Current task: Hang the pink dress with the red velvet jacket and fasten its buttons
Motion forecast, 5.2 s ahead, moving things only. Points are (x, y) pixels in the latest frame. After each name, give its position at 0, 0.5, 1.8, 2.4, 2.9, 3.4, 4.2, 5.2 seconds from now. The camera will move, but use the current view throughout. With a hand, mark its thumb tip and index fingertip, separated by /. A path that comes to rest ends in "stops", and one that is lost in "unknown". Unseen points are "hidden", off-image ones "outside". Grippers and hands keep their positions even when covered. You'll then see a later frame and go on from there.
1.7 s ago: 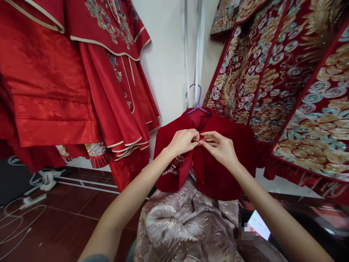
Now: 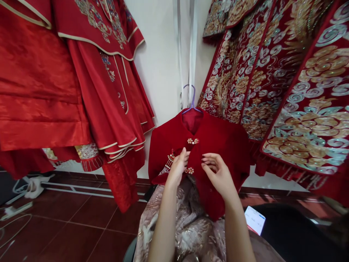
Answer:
left hand: (186, 149)/(196, 154) (186, 161)/(184, 161) (175, 156)/(173, 153) (175, 157)/(175, 155) (170, 163)/(170, 160) unknown
right hand: (203, 163)/(205, 158) (185, 170)/(192, 166) (179, 156)/(176, 153) (179, 154)/(176, 152) (193, 167)/(191, 166) (187, 181)/(189, 177) (187, 176)/(184, 172) (186, 174)/(184, 173)

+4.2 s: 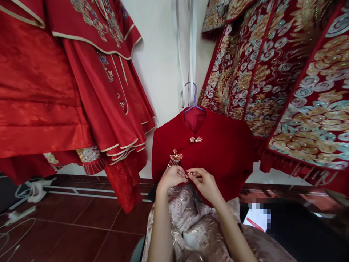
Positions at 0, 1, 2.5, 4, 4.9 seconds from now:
left hand: (188, 182)/(186, 177) (186, 179)/(187, 177) (190, 182)/(190, 179) (177, 156)/(178, 157) (179, 156)/(180, 155)
right hand: (191, 175)/(188, 172) (190, 174)/(188, 172) (197, 180)/(195, 177) (201, 184)/(199, 182) (196, 187)/(195, 184)

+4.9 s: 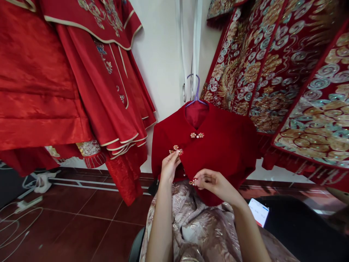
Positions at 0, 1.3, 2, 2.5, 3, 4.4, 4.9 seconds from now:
red velvet jacket: (203, 151) (208, 149) (211, 151) (211, 150) (215, 154) (202, 132) (160, 178)
left hand: (179, 151)/(180, 151) (200, 138)/(198, 137) (199, 138)/(200, 140) (198, 133)/(198, 132) (171, 134)/(173, 138) (171, 128)/(157, 133) (171, 118)/(162, 111)
right hand: (196, 183)/(195, 180) (220, 187)/(218, 187) (221, 179)/(215, 176) (220, 142)/(237, 133) (219, 132)/(221, 109) (240, 112)/(240, 110) (237, 99)/(235, 94)

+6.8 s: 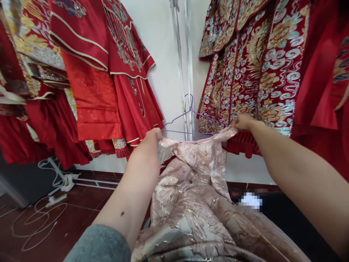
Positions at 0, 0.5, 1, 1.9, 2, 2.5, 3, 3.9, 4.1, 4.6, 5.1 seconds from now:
pink brocade dress: (194, 198) (196, 196) (194, 196) (190, 196) (190, 194) (186, 187) (187, 182) (192, 180) stops

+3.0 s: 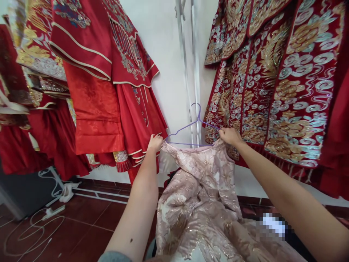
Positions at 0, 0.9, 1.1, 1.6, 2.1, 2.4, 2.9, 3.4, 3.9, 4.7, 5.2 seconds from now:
pink brocade dress: (198, 205) (204, 204) (202, 204) (202, 201) (200, 200) (200, 199) (201, 198) (201, 199) (202, 198) (200, 198) (203, 197)
left hand: (161, 141)/(163, 142) (177, 132)/(178, 131) (179, 135)/(178, 134) (169, 148)/(168, 147) (165, 137)/(167, 138) (171, 140)/(171, 138) (177, 130)/(178, 132) (176, 133)/(176, 137) (177, 134)/(177, 139) (178, 134)/(178, 139) (177, 137)/(179, 140)
right hand: (221, 131)/(221, 134) (219, 128)/(218, 126) (213, 131)/(212, 125) (237, 133)/(231, 142) (231, 152)/(228, 156) (231, 157)/(229, 160) (232, 162)/(232, 165) (243, 136)/(237, 135) (229, 126)/(228, 127) (225, 133)/(225, 133) (227, 132)/(227, 134)

